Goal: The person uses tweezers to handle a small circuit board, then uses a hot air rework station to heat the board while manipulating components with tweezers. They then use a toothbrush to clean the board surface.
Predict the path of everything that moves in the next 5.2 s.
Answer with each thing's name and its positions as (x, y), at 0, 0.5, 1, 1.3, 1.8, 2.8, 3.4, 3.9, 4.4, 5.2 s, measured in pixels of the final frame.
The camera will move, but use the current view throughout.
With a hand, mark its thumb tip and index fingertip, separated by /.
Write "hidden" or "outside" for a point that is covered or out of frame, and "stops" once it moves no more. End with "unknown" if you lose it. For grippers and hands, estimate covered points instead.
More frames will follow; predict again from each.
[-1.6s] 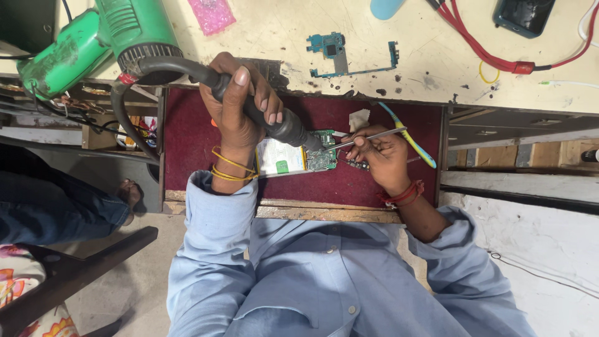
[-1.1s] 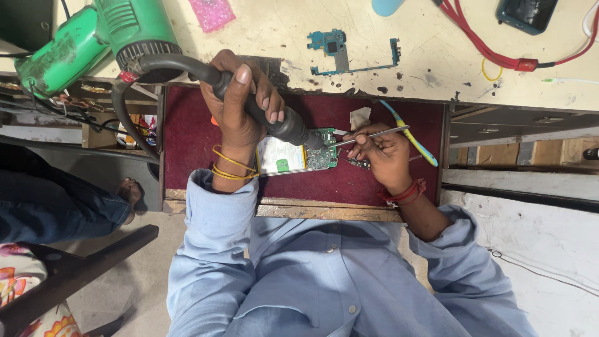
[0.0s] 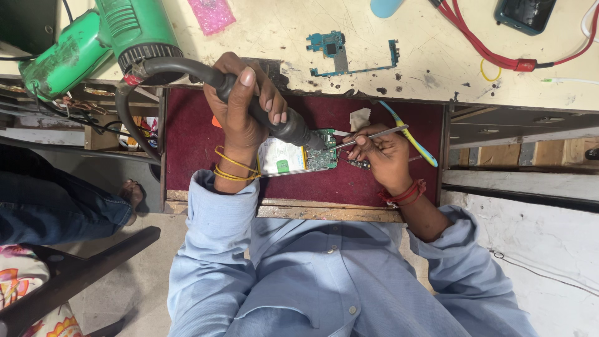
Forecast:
silver metal tweezers: (369, 138) (368, 137) (368, 137) (368, 138) (366, 140) (379, 139) (368, 123) (366, 123) (369, 124) (373, 127)
right hand: (361, 138)/(356, 137) (361, 138)/(356, 137) (361, 139)/(355, 137) (360, 139)/(355, 138) (359, 142)/(353, 141) (377, 137)/(367, 135) (361, 120)/(358, 122) (357, 121)/(355, 123) (362, 119)/(357, 119) (367, 122)/(362, 121)

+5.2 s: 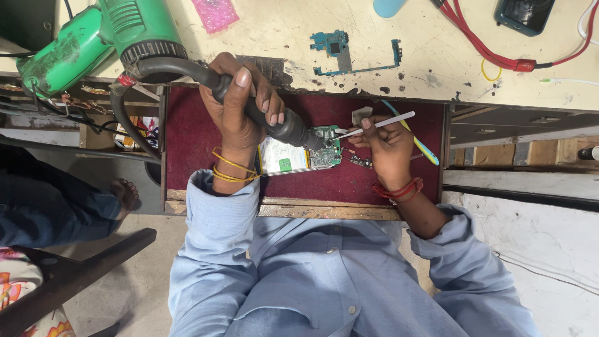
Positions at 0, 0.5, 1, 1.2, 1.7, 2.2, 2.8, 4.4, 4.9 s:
black hot air rework handpiece: hidden (259, 110) (259, 109) (261, 109) (259, 108) (259, 108) (257, 108) hidden outside
silver metal tweezers: (373, 126) (372, 127) (372, 134) (370, 135) (369, 135) (370, 138) (372, 136) (397, 122) (390, 125)
right hand: (366, 121)/(362, 121) (365, 123)/(361, 122) (365, 133)/(363, 129) (362, 135)/(359, 130) (361, 136)/(358, 132) (359, 137)/(357, 134) (362, 136)/(360, 133) (392, 114)/(388, 115) (384, 121)/(381, 118)

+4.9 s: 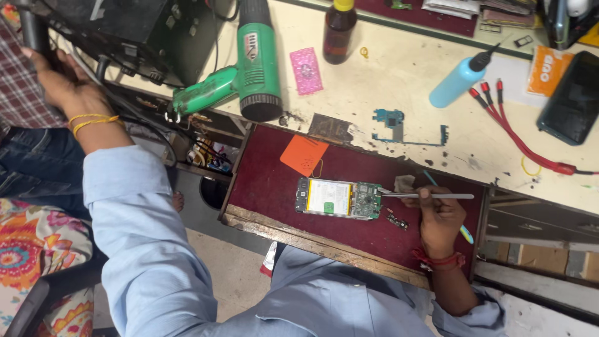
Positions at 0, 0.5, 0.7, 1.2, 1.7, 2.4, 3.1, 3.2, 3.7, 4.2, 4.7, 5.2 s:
silver metal tweezers: (429, 196) (443, 198) (425, 208) (442, 227) (416, 229) (406, 245) stops
silver metal tweezers: (387, 191) (387, 191) (387, 191) (387, 191) (387, 191) (409, 198) (408, 199) (407, 200) (406, 199) (408, 200) (405, 203) (399, 198)
left hand: outside/(29, 17) (42, 71)/(51, 71) (174, 144)/(167, 144) (353, 201)/(349, 177) (350, 214)/(350, 181) (349, 220)/(352, 181) (349, 225)/(351, 182) (348, 224)/(351, 182) (350, 228)/(351, 183) stops
right hand: (423, 192)/(421, 189) (439, 190)/(423, 199) (414, 209)/(417, 203) (428, 223)/(431, 229) (404, 241)/(429, 247) (402, 206)/(409, 199) (398, 206)/(404, 199) (397, 206)/(404, 198) (400, 207)/(405, 202) (405, 205)/(411, 200) (408, 208)/(421, 215) (381, 232)/(392, 219)

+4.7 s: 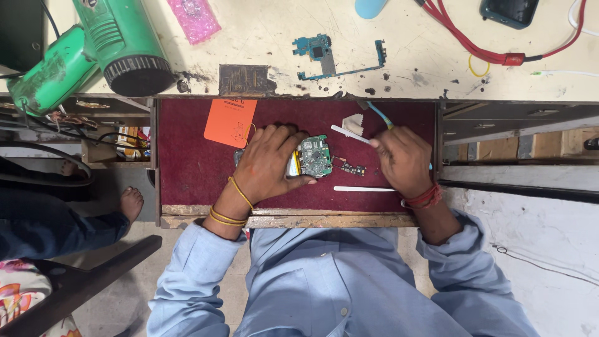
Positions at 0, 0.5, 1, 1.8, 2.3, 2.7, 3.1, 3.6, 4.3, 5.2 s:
blue and yellow toothbrush: (389, 124) (389, 124) (389, 124) (389, 124) (389, 124) (389, 124) (389, 124) (389, 124) (389, 124) (405, 126)
left hand: (314, 185)/(303, 136) (315, 184)/(304, 136) (313, 185)/(303, 136) (311, 185)/(301, 136) (312, 185)/(302, 136) (313, 184)/(304, 135) (315, 184)/(305, 136) (315, 183)/(305, 134) (313, 182)/(303, 135) (315, 182)/(312, 152)
right hand: (366, 143)/(381, 147) (345, 176)/(353, 160) (346, 175)/(353, 160) (346, 172)/(353, 160) (365, 147)/(372, 149) (375, 148)/(389, 159) (414, 263)/(444, 272) (404, 265)/(428, 265) (392, 277)/(404, 265) (411, 134)/(416, 128)

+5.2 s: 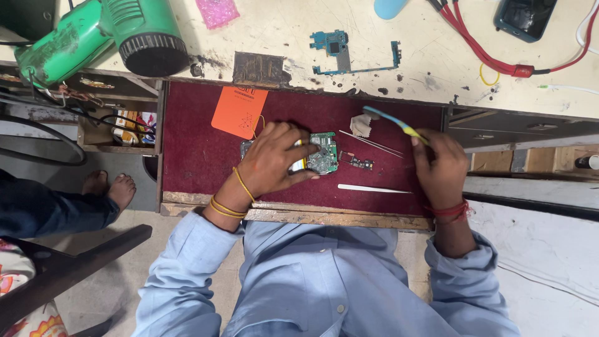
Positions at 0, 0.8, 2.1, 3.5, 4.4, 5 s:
silver metal tweezers: (371, 143) (372, 142) (284, 124) (290, 140) (284, 142) (287, 144)
blue and yellow toothbrush: (409, 130) (411, 133) (412, 134) (406, 135) (359, 163) (359, 179)
left hand: (316, 179)/(315, 149) (339, 137)/(338, 127) (284, 122)/(282, 118) (293, 140)/(290, 141) (298, 147)/(295, 144) (297, 149)/(295, 146)
right hand: (414, 139)/(419, 133) (412, 140)/(414, 133) (414, 142)/(413, 136) (411, 143)/(409, 134) (377, 174)/(365, 156) (370, 190)/(366, 172)

